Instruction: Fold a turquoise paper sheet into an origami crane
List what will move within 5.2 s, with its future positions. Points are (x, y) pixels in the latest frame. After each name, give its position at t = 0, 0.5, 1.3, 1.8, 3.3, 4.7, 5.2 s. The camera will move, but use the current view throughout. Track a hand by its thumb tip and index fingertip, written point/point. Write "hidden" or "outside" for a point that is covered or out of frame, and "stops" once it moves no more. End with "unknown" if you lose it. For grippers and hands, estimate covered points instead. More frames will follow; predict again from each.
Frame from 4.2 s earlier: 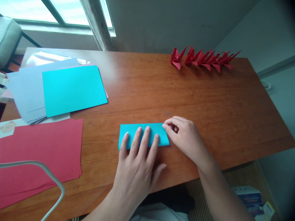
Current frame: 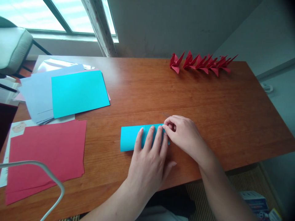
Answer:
left hand: (175, 160)/(167, 134) (175, 160)/(168, 134) (173, 164)/(168, 136) (165, 165)/(160, 139) (146, 152)/(152, 139) (141, 144)/(149, 141) (147, 136)/(149, 138)
right hand: (166, 126)/(166, 129) (170, 129)/(165, 126) (169, 134)/(163, 126) (169, 135)/(163, 127) (171, 135)/(163, 127) (157, 127)/(164, 129) (153, 131)/(159, 129)

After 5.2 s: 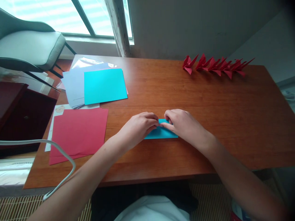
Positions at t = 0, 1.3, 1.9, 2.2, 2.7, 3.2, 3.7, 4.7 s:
left hand: (158, 126)/(159, 129) (158, 139)/(160, 127) (153, 142)/(161, 129) (147, 144)/(159, 131) (161, 133)/(159, 129) (155, 140)/(160, 129) (164, 129)/(159, 128) (146, 140)/(158, 131)
right hand: (163, 124)/(168, 123) (175, 138)/(170, 128) (175, 137)/(171, 128) (175, 138)/(170, 127) (175, 137)/(173, 128) stops

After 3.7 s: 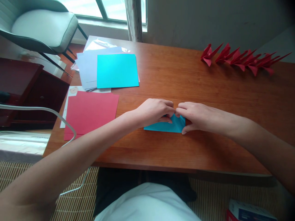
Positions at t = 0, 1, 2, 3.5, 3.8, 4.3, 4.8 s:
left hand: (172, 121)/(168, 119) (153, 129)/(166, 121) (163, 144)/(167, 131) (161, 131)/(163, 127) (159, 130)/(163, 129) (157, 128)/(160, 130) (157, 124)/(159, 126)
right hand: (183, 131)/(180, 120) (183, 130)/(181, 122) (181, 128)/(180, 125) (173, 129)/(168, 128) (191, 127)/(186, 122) (191, 124)/(189, 116) (197, 130)/(184, 120)

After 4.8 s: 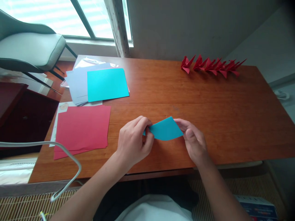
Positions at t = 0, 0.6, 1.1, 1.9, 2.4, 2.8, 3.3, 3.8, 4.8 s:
turquoise square origami paper: (159, 130) (159, 142) (157, 142) (160, 137) (167, 133) (163, 122) (165, 128) (158, 126) (160, 148)
left hand: (149, 129)/(151, 131) (157, 136)/(157, 141) (153, 133)/(153, 137) (140, 129)/(140, 134) (163, 146)/(167, 122) (165, 140)/(159, 113) (171, 146)/(168, 119) (149, 129)/(150, 135) (138, 132)/(151, 126)
right hand: (184, 130)/(173, 122) (164, 133)/(161, 136) (159, 132)/(156, 135) (170, 124)/(173, 129) (172, 117)/(174, 123) (164, 133)/(161, 123) (167, 129)/(162, 129) (174, 127)/(173, 127) (162, 137)/(161, 141)

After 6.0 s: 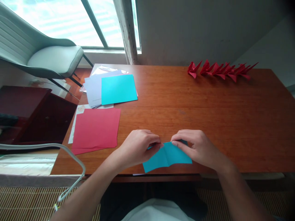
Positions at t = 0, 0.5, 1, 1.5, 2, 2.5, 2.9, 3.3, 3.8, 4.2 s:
turquoise square origami paper: (166, 155) (177, 152) (177, 146) (172, 137) (166, 137) (167, 136) (167, 135) (164, 134) (163, 134) (162, 131)
left hand: (161, 145)/(157, 151) (175, 165)/(171, 135) (180, 168)/(175, 136) (177, 155)/(170, 132) (163, 137)/(164, 128) (154, 131)/(159, 130) (155, 131)/(158, 129) (132, 123)/(136, 116) (160, 159)/(167, 140) (149, 143)/(157, 136)
right hand: (173, 143)/(171, 146) (182, 137)/(179, 135) (193, 125)/(181, 119) (172, 148)/(173, 141) (180, 133)/(178, 132) (180, 129)/(180, 120) (183, 130)/(182, 125) (176, 148)/(167, 148) (178, 151)/(169, 150) (173, 137)/(168, 136)

